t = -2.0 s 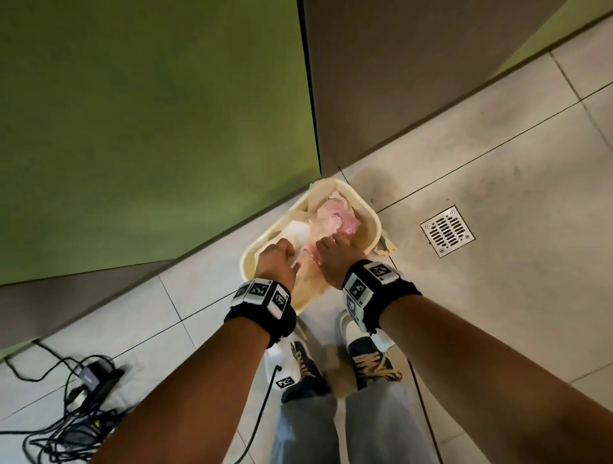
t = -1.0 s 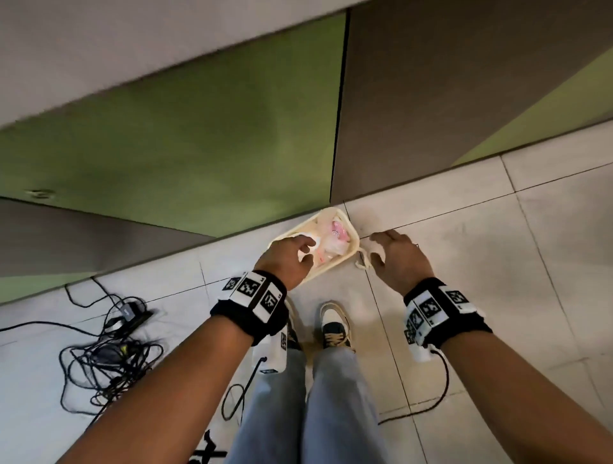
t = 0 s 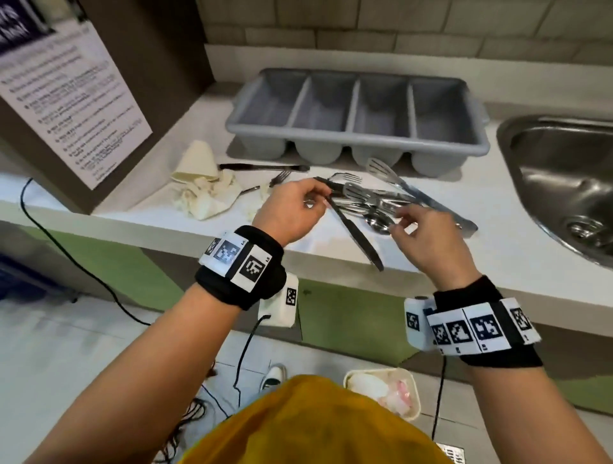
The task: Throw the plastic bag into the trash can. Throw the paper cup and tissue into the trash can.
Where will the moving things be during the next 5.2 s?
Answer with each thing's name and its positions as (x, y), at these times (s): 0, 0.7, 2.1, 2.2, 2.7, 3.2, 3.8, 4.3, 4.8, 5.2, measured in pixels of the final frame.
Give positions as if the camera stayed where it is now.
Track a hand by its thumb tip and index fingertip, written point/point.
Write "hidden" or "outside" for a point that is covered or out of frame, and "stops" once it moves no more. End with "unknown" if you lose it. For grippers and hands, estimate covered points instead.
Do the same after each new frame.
flattened paper cup: (196, 162) (196, 162) (203, 144) (202, 143) (190, 109) (274, 101) (459, 306) (388, 380) (372, 388) (375, 386)
crumpled stained tissue: (194, 194) (194, 194) (209, 193) (207, 190) (217, 146) (319, 125) (517, 307) (428, 378) (394, 388) (395, 387)
left hand: (322, 201)/(331, 194) (198, 154)/(195, 137) (204, 148)/(191, 128) (203, 147)/(190, 127) (194, 111)/(174, 92) (272, 110)/(255, 82) (460, 325)/(432, 281) (390, 389)/(376, 366) (373, 394)/(358, 381) (375, 393)/(363, 383)
right hand: (392, 226)/(390, 216) (221, 174)/(225, 166) (215, 179)/(208, 183) (213, 173)/(207, 177) (225, 134)/(220, 132) (328, 120)/(323, 106) (518, 312)/(540, 303) (436, 387)/(437, 376) (399, 392)/(401, 387) (397, 391)/(396, 391)

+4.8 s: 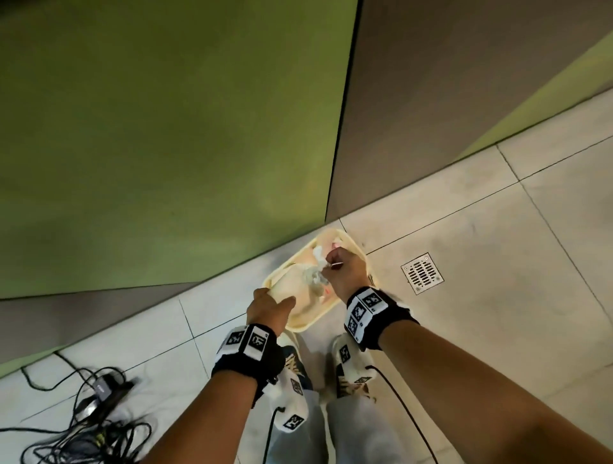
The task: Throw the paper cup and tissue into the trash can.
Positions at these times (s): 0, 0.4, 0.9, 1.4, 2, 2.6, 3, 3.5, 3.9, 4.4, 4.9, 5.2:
flattened paper cup: (290, 290) (301, 274) (302, 285) (302, 285) (302, 285) (302, 285) (302, 285) (302, 285) (302, 285) (302, 285) hidden hidden
crumpled stained tissue: (317, 270) (326, 257) (335, 264) (335, 264) (335, 264) (335, 264) (335, 264) (335, 264) (335, 264) (335, 264) hidden hidden
crushed paper cup: hidden hidden hidden hidden hidden hidden hidden hidden hidden hidden (52, 437) (273, 310)
small white tissue: hidden hidden hidden hidden hidden hidden hidden hidden hidden hidden (360, 319) (363, 282)
left hand: (292, 300)/(269, 294) (303, 284)/(286, 281) (296, 295)/(277, 283) (314, 330)/(309, 292) unknown
right hand: (326, 270)/(324, 263) (330, 260)/(330, 260) (349, 280)/(348, 261) (431, 262)/(399, 215) unknown

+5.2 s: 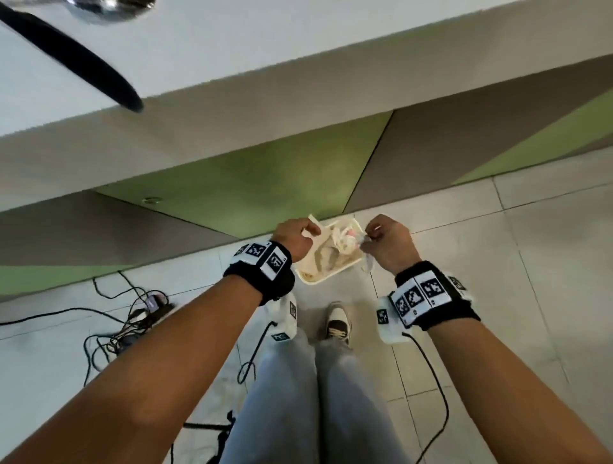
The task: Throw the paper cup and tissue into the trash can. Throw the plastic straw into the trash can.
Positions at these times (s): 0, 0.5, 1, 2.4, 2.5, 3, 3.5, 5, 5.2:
crushed paper cup: (315, 248) (321, 254) (332, 246) (316, 253) stops
small white tissue: (365, 243) (352, 240) (348, 234) hidden hidden hidden hidden hidden hidden
left hand: (306, 240)/(319, 231) (316, 256)/(321, 247) (337, 247)/(334, 238) unknown
right hand: (364, 248)/(365, 239) (353, 248)/(351, 244) (354, 241)/(349, 239) unknown

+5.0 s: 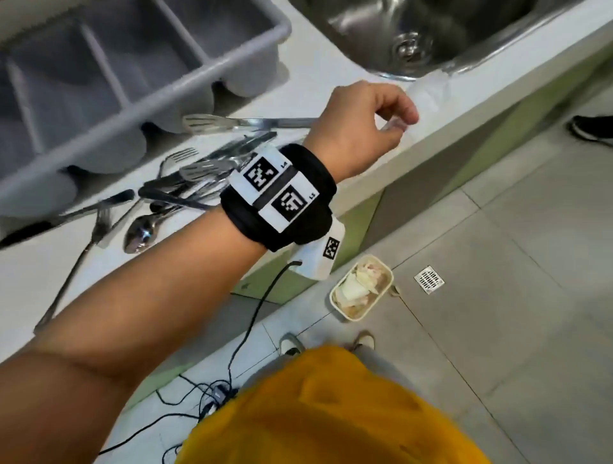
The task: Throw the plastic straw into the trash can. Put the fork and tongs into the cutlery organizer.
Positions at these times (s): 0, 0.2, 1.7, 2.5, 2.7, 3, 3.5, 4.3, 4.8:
metal tongs: (251, 139) (251, 139) (251, 139) (251, 139) (251, 139) (251, 139) (251, 139) (251, 133) (259, 129)

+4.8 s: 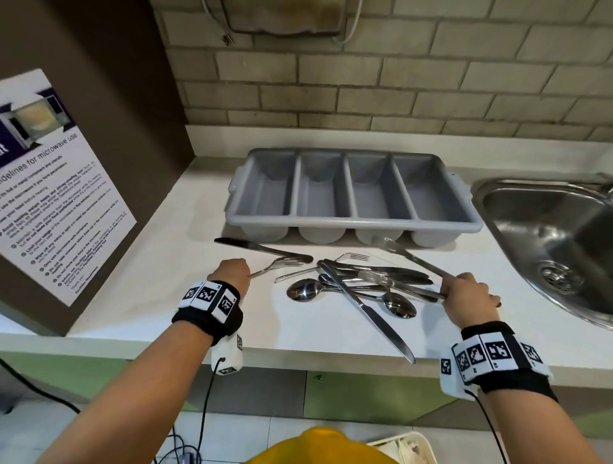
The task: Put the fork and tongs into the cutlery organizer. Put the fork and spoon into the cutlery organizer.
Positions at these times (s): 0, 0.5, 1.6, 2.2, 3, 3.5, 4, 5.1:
metal fork: (267, 268) (270, 176) (273, 195) stops
metal tongs: (421, 275) (374, 204) hidden hidden (321, 191) stops
metal fork: (329, 263) (329, 263) (329, 263) (329, 263) (329, 263) (326, 264) (326, 258) (275, 181)
metal table knife: (365, 309) (365, 309) (365, 309) (365, 309) (365, 309) (353, 297) (354, 293) (374, 231)
left hand: (244, 276)/(247, 277) (251, 196)/(255, 186) unknown
right hand: (458, 301)/(444, 299) (390, 250)/(401, 255) unknown

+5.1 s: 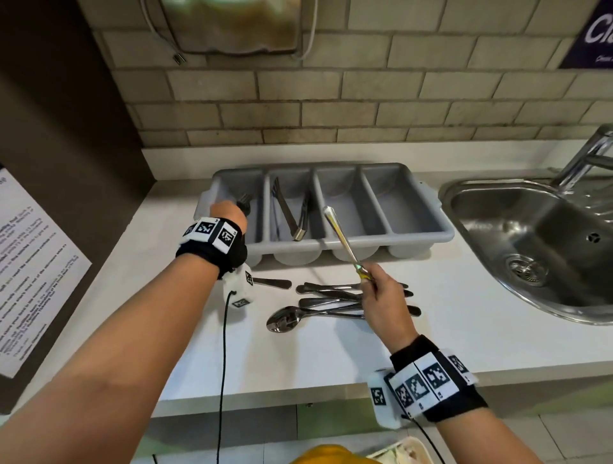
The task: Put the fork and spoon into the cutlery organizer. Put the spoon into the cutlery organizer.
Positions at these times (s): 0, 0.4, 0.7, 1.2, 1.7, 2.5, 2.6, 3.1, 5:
metal fork: (243, 206) (249, 222) stops
metal table knife: (351, 252) (356, 226) (351, 224) (345, 221) stops
left hand: (240, 225)/(230, 224) (238, 214)/(241, 211) unknown
right hand: (365, 278)/(354, 271) (365, 248)/(356, 233) unknown

